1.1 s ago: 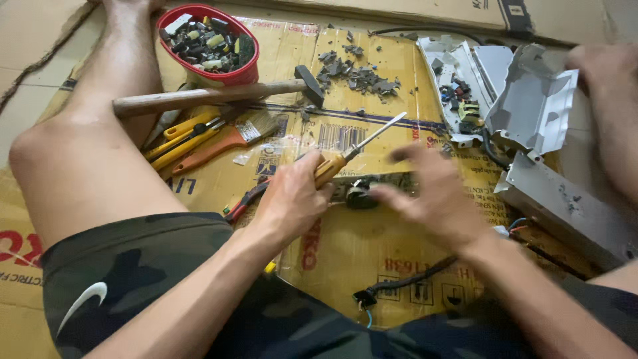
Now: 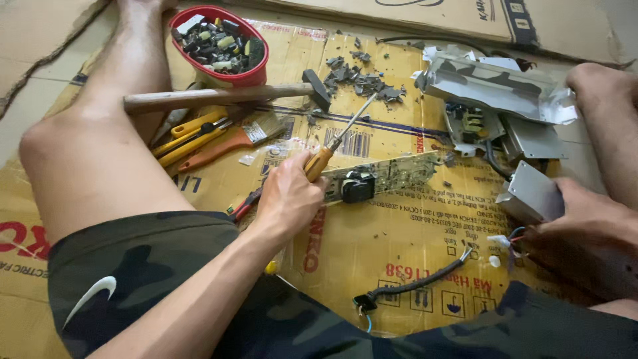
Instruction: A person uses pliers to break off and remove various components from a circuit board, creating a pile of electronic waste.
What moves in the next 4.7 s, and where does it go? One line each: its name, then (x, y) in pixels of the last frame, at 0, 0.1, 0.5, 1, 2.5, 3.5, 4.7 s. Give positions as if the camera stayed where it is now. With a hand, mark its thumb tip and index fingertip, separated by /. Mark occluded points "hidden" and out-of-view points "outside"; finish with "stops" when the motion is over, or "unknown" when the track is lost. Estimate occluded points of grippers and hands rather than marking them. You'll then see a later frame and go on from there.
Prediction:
wooden-handled screwdriver: (335, 143) (328, 136) (224, 95) (366, 121) hidden hidden (341, 167)
long circuit board with black transformer: (379, 177) (375, 172) (304, 110) (395, 164) (402, 165) (396, 161) (404, 171)
closed grey metal power supply box with cables: (543, 199) (540, 195) (425, 176) (444, 187) stops
left hand: (322, 178)/(319, 170) (322, 172)/(316, 165) (261, 135)/(246, 140) (340, 151)/(338, 149) (381, 139)/(355, 146) (367, 120)/(359, 128) (336, 162)/(339, 171)
right hand: (530, 232)/(551, 185) (525, 228)/(548, 189) (426, 213)/(415, 147) (403, 168)/(414, 127) (387, 172)/(398, 154) (382, 174)/(394, 153) (382, 178)/(391, 154)

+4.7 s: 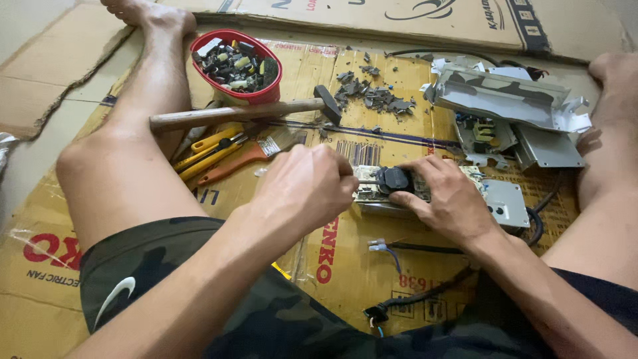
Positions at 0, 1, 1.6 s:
wooden-handled screwdriver: (351, 182) hidden (394, 143)
left hand: (346, 177)/(349, 186) (373, 154)/(367, 158) (277, 154)/(268, 157)
right hand: (391, 191)/(401, 167) (374, 197)/(378, 168) (384, 175)/(390, 186)

